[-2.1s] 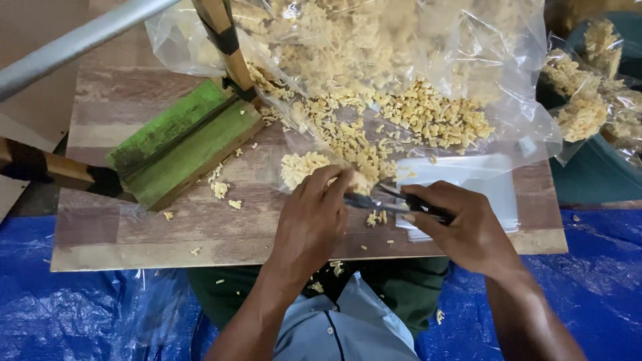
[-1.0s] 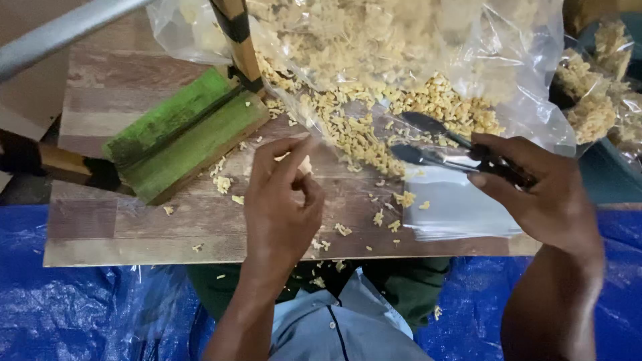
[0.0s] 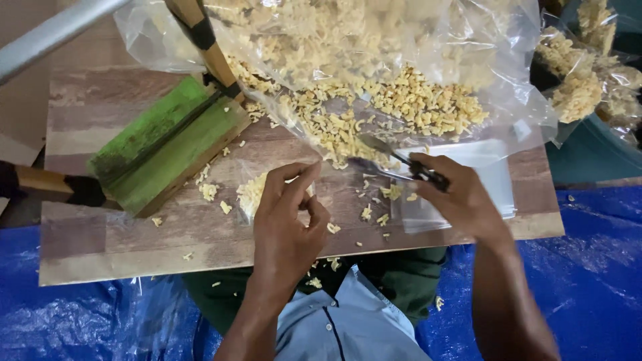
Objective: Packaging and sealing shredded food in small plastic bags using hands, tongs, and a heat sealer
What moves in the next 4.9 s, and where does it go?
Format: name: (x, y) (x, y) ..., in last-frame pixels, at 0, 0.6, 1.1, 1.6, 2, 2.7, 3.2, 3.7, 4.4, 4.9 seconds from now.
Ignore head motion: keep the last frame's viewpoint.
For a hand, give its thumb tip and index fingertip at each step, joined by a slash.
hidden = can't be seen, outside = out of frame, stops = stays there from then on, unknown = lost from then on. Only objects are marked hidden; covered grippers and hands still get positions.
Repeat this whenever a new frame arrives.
metal tongs with black grips: (403, 163) (495, 136) (453, 132) (448, 133) (380, 160) (421, 186) (433, 215) (438, 201) (418, 153) (395, 143)
small clear bag of shredded food: (263, 194) (280, 193) (285, 193) (284, 182) (309, 165) (306, 176) (320, 183) (327, 193) (317, 194) (293, 217)
left hand: (313, 200)/(318, 159) (331, 201)/(339, 163) (339, 198)/(349, 162) (339, 182)/(346, 144) (318, 168)/(321, 128) (306, 189)/(304, 140) (318, 201)/(318, 150) (333, 206)/(337, 160) (304, 212)/(299, 160) (265, 213)/(253, 159)
right hand: (414, 182)/(418, 154) (489, 149)/(507, 142) (452, 145)/(467, 130) (450, 147)/(459, 132) (387, 181)/(392, 152) (427, 208)/(436, 177) (443, 239)/(447, 208) (444, 224)/(449, 194) (419, 184)/(433, 145) (320, 185)/(297, 155)

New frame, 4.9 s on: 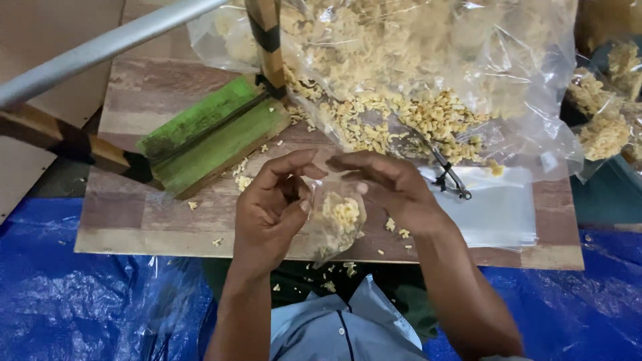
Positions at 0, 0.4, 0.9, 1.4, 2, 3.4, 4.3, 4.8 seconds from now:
small clear bag of shredded food: (336, 216) (322, 219) (315, 207) (328, 194) (326, 194) (328, 197) (326, 198) (321, 191)
left hand: (309, 209)/(308, 157) (293, 204)/(293, 154) (285, 189)/(282, 145) (312, 206)/(297, 189) (299, 192)/(297, 192) (290, 191)/(291, 193) (300, 186)/(301, 178) (296, 179)/(296, 172)
right hand: (359, 190)/(343, 160) (328, 187)/(325, 179) (334, 164)/(327, 167) (359, 159)/(358, 156) (371, 169)/(363, 169) (374, 171)/(371, 167) (357, 171)/(356, 160) (350, 166)/(352, 165)

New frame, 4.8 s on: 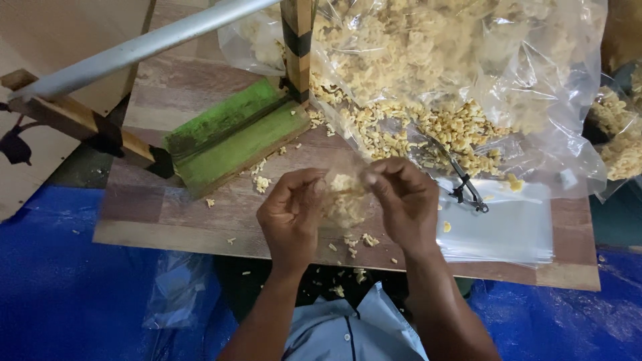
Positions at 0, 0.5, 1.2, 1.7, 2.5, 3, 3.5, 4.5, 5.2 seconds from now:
small clear bag of shredded food: (344, 197) (344, 195) (345, 197) (347, 191) (300, 162) (262, 133) (232, 113) (218, 107) (219, 105)
left hand: (321, 183)/(320, 176) (327, 183)/(325, 177) (309, 169)/(311, 171) (317, 185)/(313, 161) (258, 153)/(262, 146) (198, 116)/(201, 120) (155, 104)/(157, 101) (137, 93)/(140, 86) (137, 98)/(137, 90)
right hand: (373, 173)/(375, 173) (366, 175)/(369, 174) (386, 161)/(382, 166) (372, 176)/(373, 154) (330, 138)/(328, 125) (285, 84)/(292, 87) (261, 52)/(257, 53) (252, 43)/(250, 45) (253, 45)/(250, 42)

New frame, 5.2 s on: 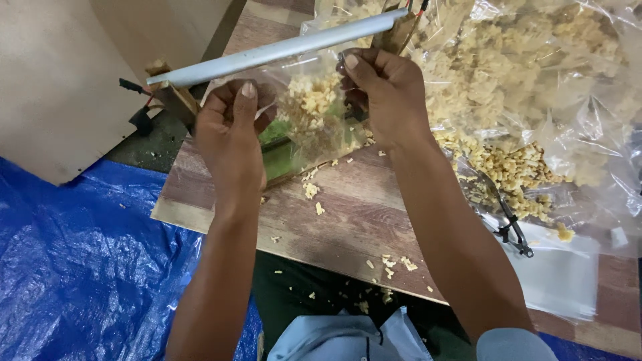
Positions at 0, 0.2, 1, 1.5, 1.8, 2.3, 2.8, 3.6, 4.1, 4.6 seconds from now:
small clear bag of shredded food: (311, 108) (319, 118) (317, 119) (368, 192) (397, 252) (476, 295) hidden hidden hidden hidden
small empty clear plastic bag: hidden hidden hidden hidden hidden hidden hidden (561, 280) (473, 233) (410, 225)
left hand: (251, 91)/(250, 85) (256, 102)/(255, 97) (259, 106)/(253, 96) (363, 186)/(364, 182) (375, 235)/(373, 234) (452, 252)/(462, 237) (469, 273)/(472, 263) (517, 290)/(524, 276) (469, 239)/(469, 231) (409, 248)/(403, 247)
right hand: (352, 63)/(347, 60) (352, 69)/(347, 68) (356, 73)/(347, 70) (387, 187)/(387, 158) (457, 233)/(458, 229) (539, 280)/(537, 273) (509, 306)/(521, 276) (554, 314)/(552, 300) (542, 271)/(574, 270) (456, 253)/(453, 239)

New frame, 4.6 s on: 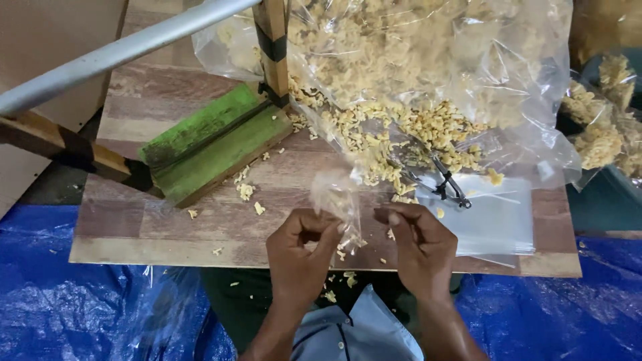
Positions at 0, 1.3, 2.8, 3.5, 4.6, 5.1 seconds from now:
metal tongs with black grips: (437, 173) (445, 161) (447, 189) (450, 248) (447, 250) (425, 249)
small empty clear plastic bag: (338, 206) (298, 189) (327, 176) (338, 175) (341, 203) (352, 197)
clump of yellow shredded food: hidden hidden (400, 151) (393, 196) (387, 198) (380, 207)
left hand: (341, 229)/(334, 230) (330, 227)/(334, 192) (356, 211)/(358, 178) (373, 217)/(377, 169) (376, 230)/(385, 205) (377, 231)/(392, 209)
right hand: (389, 222)/(384, 208) (449, 180)/(462, 160) (471, 202)/(460, 196) (467, 273)/(465, 240) (463, 269)/(458, 246) (450, 260)/(440, 245)

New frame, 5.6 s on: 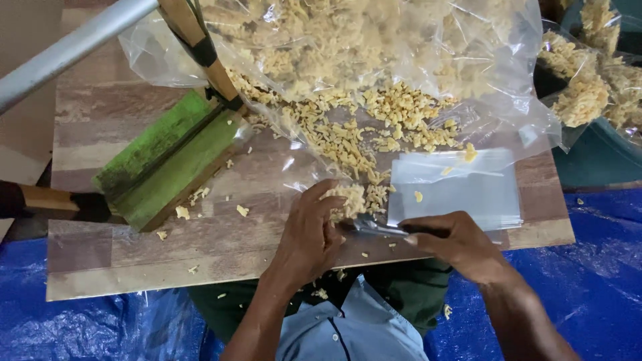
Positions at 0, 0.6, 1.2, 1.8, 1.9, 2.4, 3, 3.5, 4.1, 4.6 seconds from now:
metal tongs with black grips: (396, 230) (408, 220) (433, 211) (410, 206) (416, 205) (409, 210) (407, 219) (404, 212) (402, 200) (408, 208)
small empty clear plastic bag: (299, 175) (288, 196) (291, 187) (295, 183) (297, 178) (298, 178) (296, 198) (298, 178) stops
clump of yellow shredded food: (347, 202) (357, 179) (360, 183) (349, 196) (357, 194) (352, 185) (347, 199) (346, 200) (350, 183) (353, 197)
left hand: (330, 223)/(343, 199) (327, 221)/(333, 188) (331, 218)/(335, 183) (330, 217)/(333, 182) (328, 214)/(328, 181) (335, 211)/(325, 172) (332, 210)/(329, 180) (323, 209)/(319, 179) (302, 202)/(306, 190) (323, 201)/(312, 191)
right hand: (414, 237)/(406, 221) (423, 237)/(418, 213) (446, 230)/(439, 208) (424, 222)/(418, 200) (433, 220)/(427, 199) (420, 233)/(421, 204) (424, 240)/(420, 213) (422, 225)/(420, 208) (423, 217)/(419, 202) (425, 228)/(425, 213)

